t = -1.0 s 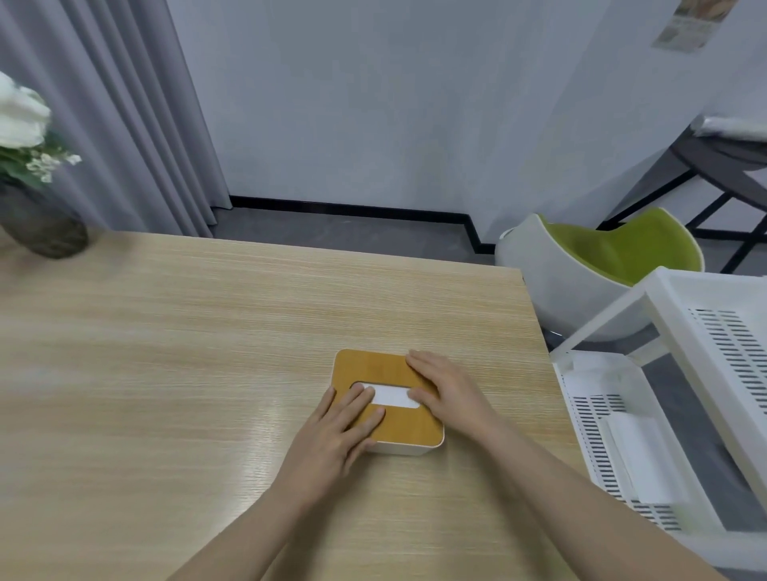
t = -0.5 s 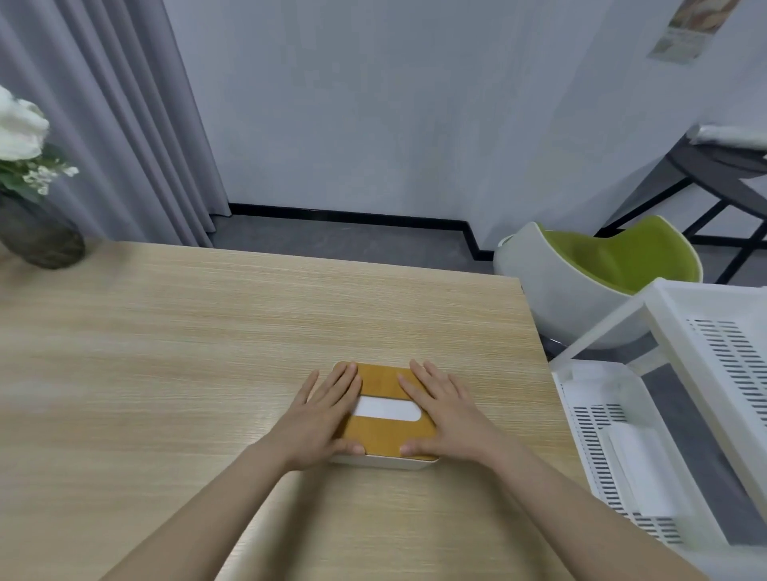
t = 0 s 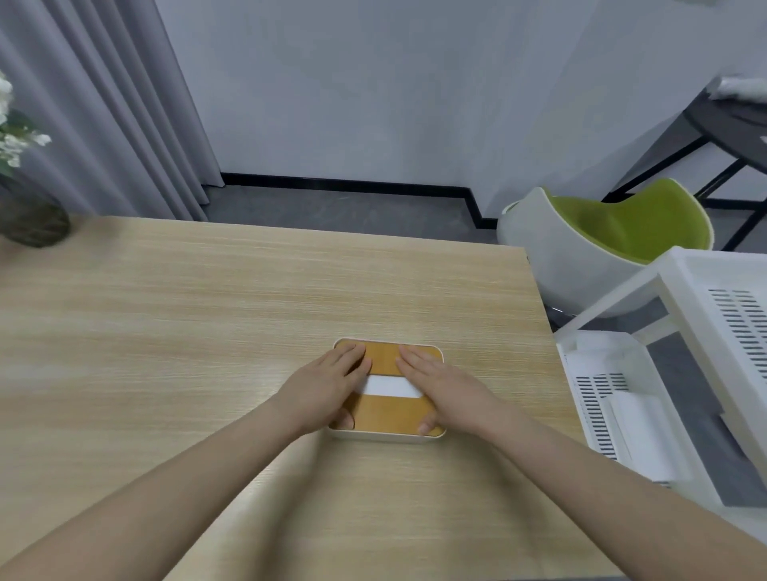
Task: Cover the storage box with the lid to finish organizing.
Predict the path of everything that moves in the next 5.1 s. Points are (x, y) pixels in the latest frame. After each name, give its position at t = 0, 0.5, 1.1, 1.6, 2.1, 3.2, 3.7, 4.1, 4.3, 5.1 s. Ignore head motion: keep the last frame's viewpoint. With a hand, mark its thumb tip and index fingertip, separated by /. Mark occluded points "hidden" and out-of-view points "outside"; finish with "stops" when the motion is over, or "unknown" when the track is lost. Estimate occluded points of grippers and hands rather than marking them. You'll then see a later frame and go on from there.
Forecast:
wooden slotted box lid: (388, 387) (389, 390) (389, 396) (388, 391) (384, 382) (372, 349) stops
left hand: (356, 411)/(373, 344) (319, 464)/(346, 389) (342, 432)/(367, 380) (373, 416)/(379, 373) (379, 415)/(364, 374) (375, 394)/(361, 348) (365, 391)/(365, 344) (367, 395)/(362, 348) (366, 403)/(362, 341) (356, 385)/(340, 360)
right hand: (417, 425)/(397, 352) (419, 422)/(389, 360) (444, 482)/(406, 402) (411, 412)/(387, 358) (396, 448)/(380, 371) (392, 412)/(372, 346) (397, 417)/(376, 347) (405, 414)/(375, 342) (402, 415)/(376, 341) (378, 369)/(384, 359)

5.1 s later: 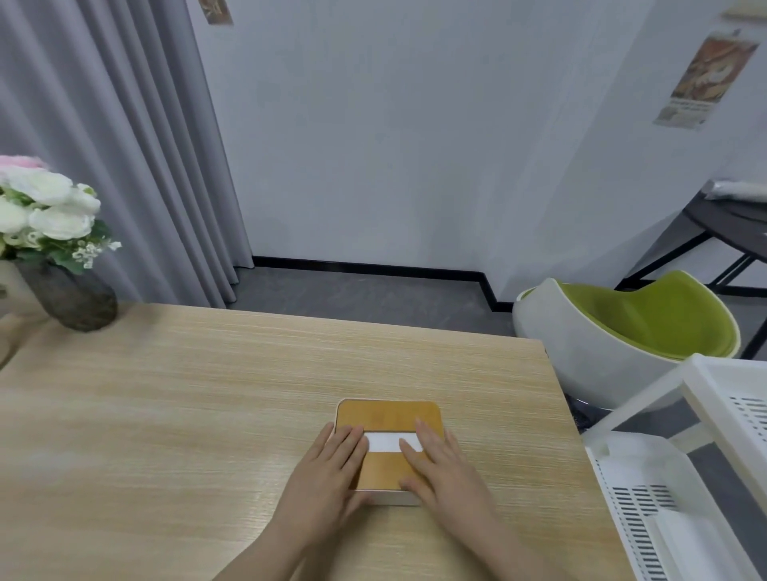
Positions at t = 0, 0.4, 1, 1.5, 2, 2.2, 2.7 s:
left hand: (373, 492)/(356, 459) (368, 473)/(384, 418) (334, 523)/(368, 456) (375, 487)/(377, 447) (385, 456)/(381, 428) (392, 475)/(380, 430) (390, 488)/(379, 436)
right hand: (396, 475)/(401, 461) (422, 474)/(388, 416) (420, 463)/(381, 415) (417, 464)/(384, 416) (404, 454)/(400, 441) (395, 468)/(398, 423) (386, 489)/(397, 426)

